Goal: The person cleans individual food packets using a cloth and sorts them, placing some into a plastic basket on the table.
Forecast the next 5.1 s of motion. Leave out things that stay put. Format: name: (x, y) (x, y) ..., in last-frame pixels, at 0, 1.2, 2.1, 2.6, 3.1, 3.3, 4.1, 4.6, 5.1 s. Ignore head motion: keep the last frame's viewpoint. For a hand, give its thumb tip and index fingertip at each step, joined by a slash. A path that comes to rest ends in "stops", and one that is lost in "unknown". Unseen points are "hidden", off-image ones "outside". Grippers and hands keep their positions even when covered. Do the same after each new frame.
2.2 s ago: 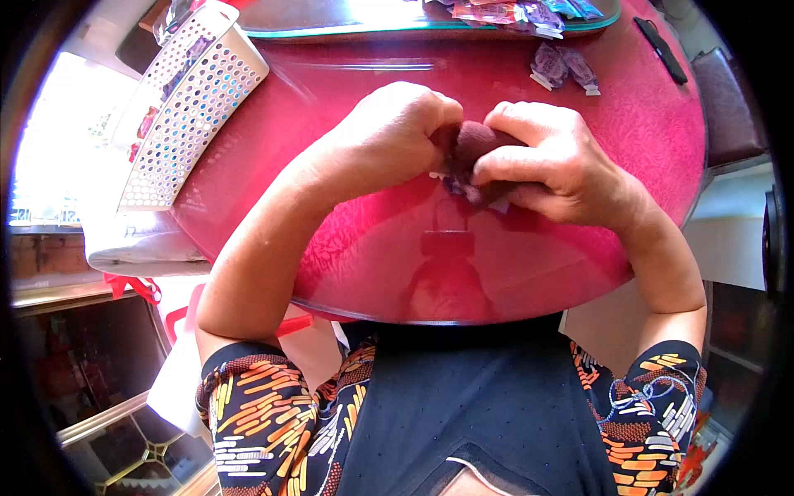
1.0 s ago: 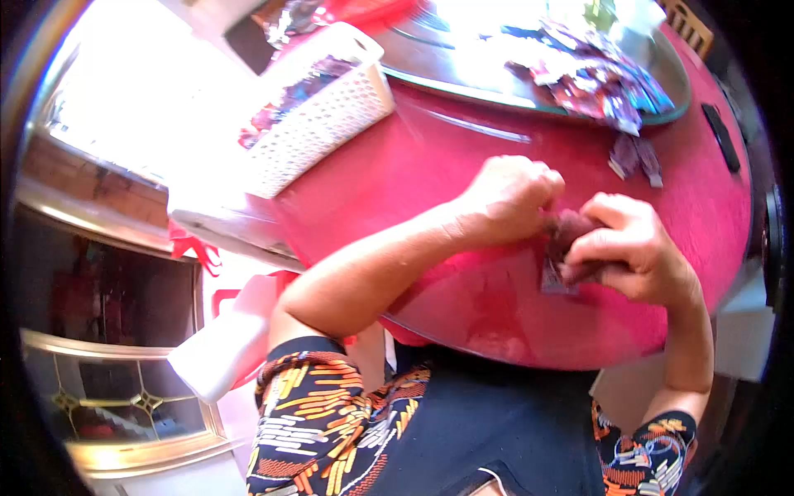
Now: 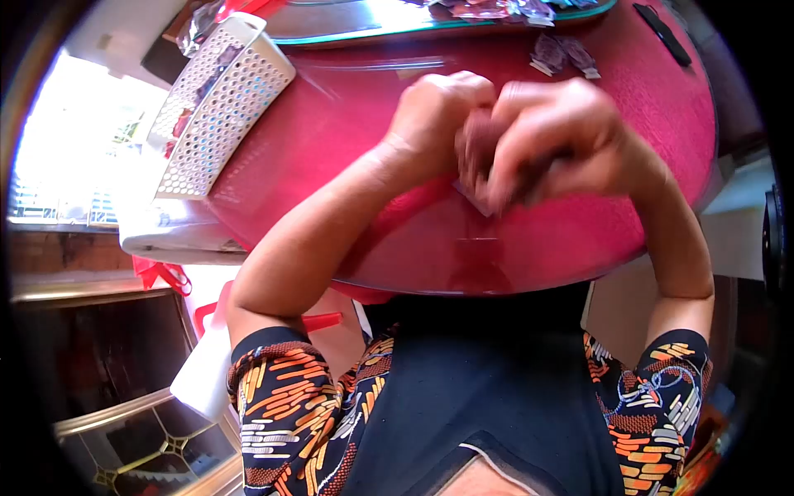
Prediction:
dark brown cloth: (486, 149) (498, 93) (484, 111) (483, 119) (502, 110) (535, 109) (520, 122) (513, 121) (524, 134)
purple jelly packet: (471, 196) (478, 138) (467, 146) (474, 141) (481, 137) (498, 135) (503, 159) (500, 160) (502, 151)
left hand: (498, 128)/(484, 113) (459, 143)/(455, 117) (448, 137)/(456, 115) (455, 142)/(458, 111) (459, 147)/(466, 116) (460, 147)/(467, 116) (487, 169)/(495, 141) (480, 172)/(494, 144) (488, 171)/(493, 147)
right hand: (529, 200)/(509, 186) (513, 135)/(499, 111) (505, 142)/(494, 127) (510, 149)/(494, 135) (530, 143)/(511, 128) (559, 132)/(544, 121) (538, 155)/(515, 130) (528, 158)/(514, 133) (554, 164)/(540, 150)

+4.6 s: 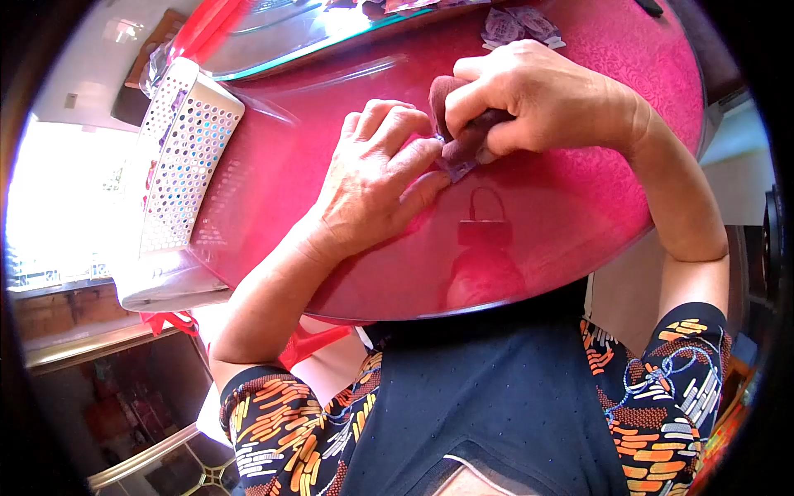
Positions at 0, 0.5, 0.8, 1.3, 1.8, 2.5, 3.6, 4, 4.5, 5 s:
dark brown cloth: (459, 118) (476, 129) (489, 83) (498, 76) (505, 77) (498, 77) (493, 73) (448, 92) (446, 138) (456, 157)
purple jelly packet: (455, 162) (455, 152) (459, 139) (442, 135) (410, 140) (410, 141) (451, 131) (459, 147) (433, 155) (436, 161)
left hand: (436, 179)/(444, 147) (445, 176)/(444, 150) (436, 172)/(436, 147) (398, 141)/(400, 127) (424, 175)/(402, 162) (419, 160)/(407, 147) (406, 117)/(412, 117) (423, 143)/(426, 127) (416, 145)/(419, 131) (417, 139)/(421, 124)
right hand: (482, 156)/(463, 130) (516, 155)/(496, 144) (519, 113)/(500, 96) (521, 103)/(511, 79) (528, 105)/(517, 78) (521, 105)/(509, 77) (515, 106)/(502, 80) (474, 121)/(461, 103) (484, 171)/(467, 156) (487, 184)/(472, 172)

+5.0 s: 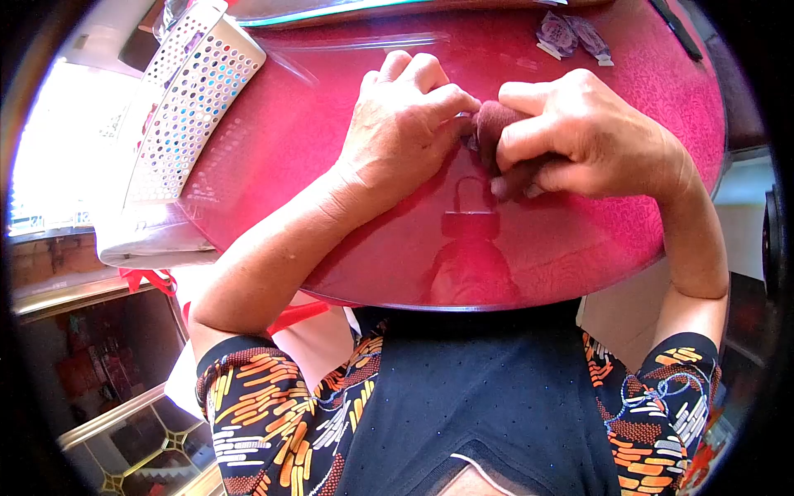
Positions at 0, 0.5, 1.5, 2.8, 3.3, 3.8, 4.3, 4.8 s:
dark brown cloth: (500, 145) (504, 151) (534, 84) (505, 127) (515, 144) (518, 93) (519, 74) (506, 67)
purple jelly packet: (473, 145) (476, 166) (512, 154) hidden hidden (510, 134) (524, 136) (526, 132)
left hand: (455, 119)/(466, 104) (458, 121)/(477, 104) (477, 177)/(479, 148) (471, 149)/(473, 127) (477, 148)/(476, 127) (484, 162)/(501, 125) (486, 193)/(516, 144) (497, 207)/(528, 156)
right hand: (526, 179)/(514, 163) (526, 197)/(530, 171) (561, 122)/(541, 104) (535, 168)/(516, 145) (546, 183)/(532, 163) (530, 121)/(524, 99) (527, 97)/(524, 80) (516, 93)/(509, 74)

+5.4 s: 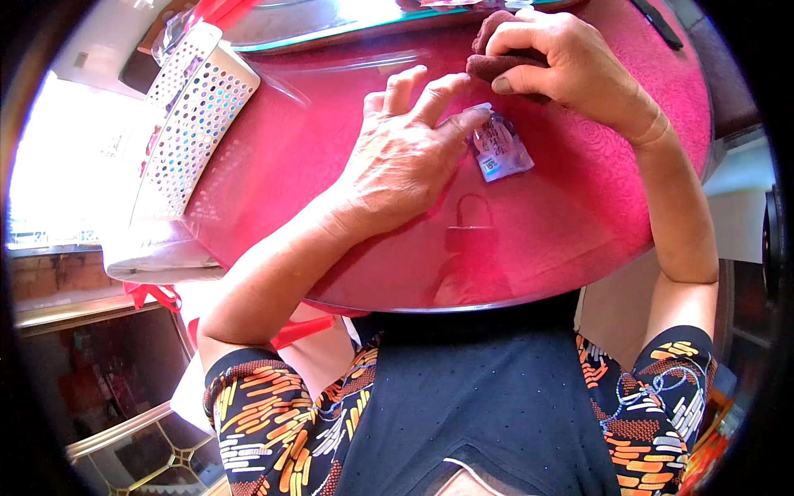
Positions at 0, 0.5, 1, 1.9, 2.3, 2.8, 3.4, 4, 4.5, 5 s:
dark brown cloth: (500, 53) (487, 109) (499, 83) (482, 79) (512, 118) (480, 118) (504, 101) (503, 67) (510, 69) (483, 72)
purple jelly packet: (499, 145) (502, 152) (499, 138) (499, 144) (482, 139) (483, 136) (483, 133) (501, 128) (506, 114) (490, 128)
left hand: (456, 141)/(479, 114) (455, 142)/(452, 124) (452, 145)/(454, 134) (457, 146)/(451, 135) (455, 144)/(446, 133) (456, 141)/(446, 131) (458, 165)/(462, 148) (481, 236)/(479, 163) (488, 223)/(493, 150) (485, 241)/(501, 173)
right hand: (504, 90)/(496, 61) (504, 135)/(490, 114) (519, 108)/(500, 95) (514, 118)/(492, 100) (541, 155)/(520, 140) (494, 150)/(474, 118) (513, 131)/(499, 105) (511, 99)/(496, 86) (519, 95)/(499, 83) (494, 92)/(475, 83)

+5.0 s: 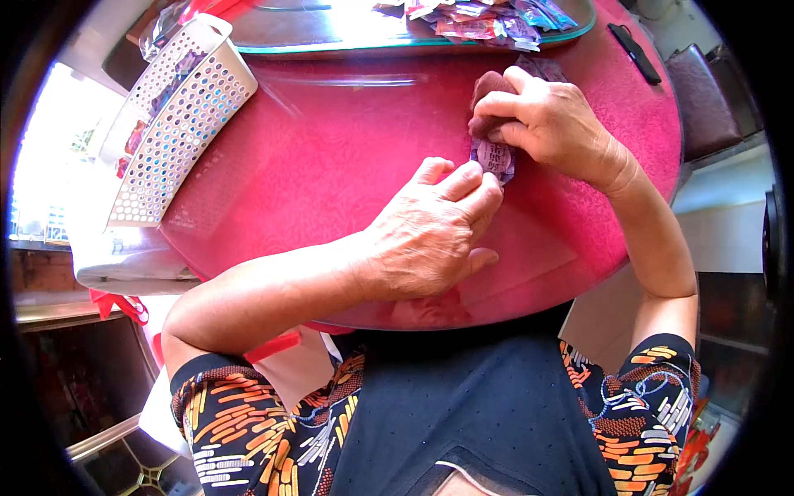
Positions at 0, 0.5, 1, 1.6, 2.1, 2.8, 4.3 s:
dark brown cloth: (490, 104) (518, 106) (506, 95) (492, 114) (501, 133) (576, 61) (629, 51)
purple jelly packet: (493, 157) (492, 154) (488, 151) (488, 165) (470, 145) (417, 122) hidden
bunch of assorted jelly packets: (481, 22) (481, 22) (481, 22) (481, 22) (481, 22) (481, 22) (550, 19)
left hand: (481, 262)/(499, 201) (479, 261)/(498, 204) (478, 247)/(493, 201) (485, 255)/(499, 206) (477, 223)/(498, 189) (432, 174)/(429, 148) (553, 66)/(544, 16)
right hand: (498, 125)/(481, 114) (518, 128)/(506, 115) (513, 127)/(498, 108) (501, 145)/(485, 137) (512, 161)/(498, 146) (566, 70)/(559, 45) (627, 40)/(627, 23)

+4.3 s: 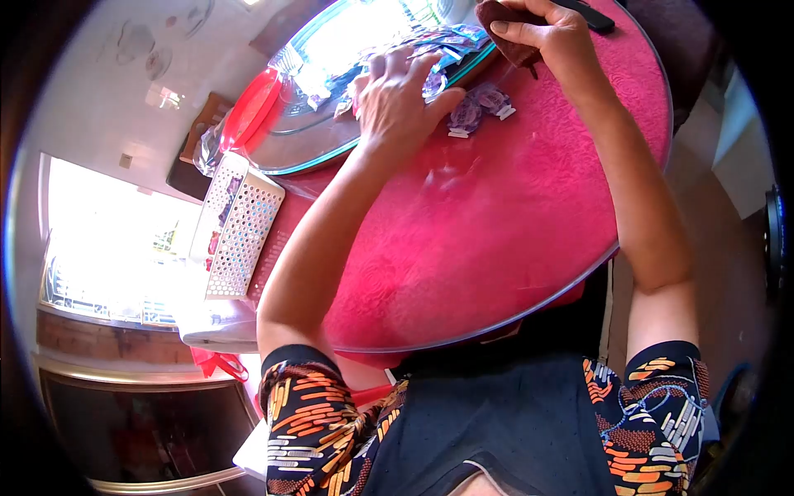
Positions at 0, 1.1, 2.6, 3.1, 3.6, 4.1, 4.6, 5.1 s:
dark brown cloth: (511, 32) (515, 38) (428, 177) (416, 204) (428, 200) (428, 166) (427, 167) (426, 156)
bunch of assorted jelly packets: (428, 64) (447, 102) (419, 126) stops
purple jelly packet: (465, 117) (491, 158) hidden (513, 182) stops
left hand: (464, 97)/(438, 56) (512, 131)/(488, 90) (396, 222)/(395, 208) (399, 224)/(398, 212) (400, 226)/(402, 211) (402, 217)/(395, 200) (405, 233)/(412, 217) (326, 245)/(313, 228)
right hand: (497, 26)/(493, 6) (497, 30)/(491, 13) (442, 188)/(426, 187) (432, 221)/(415, 215) (444, 216)/(425, 206) (447, 186)/(424, 178) (448, 187)/(422, 181) (445, 182)/(420, 169)

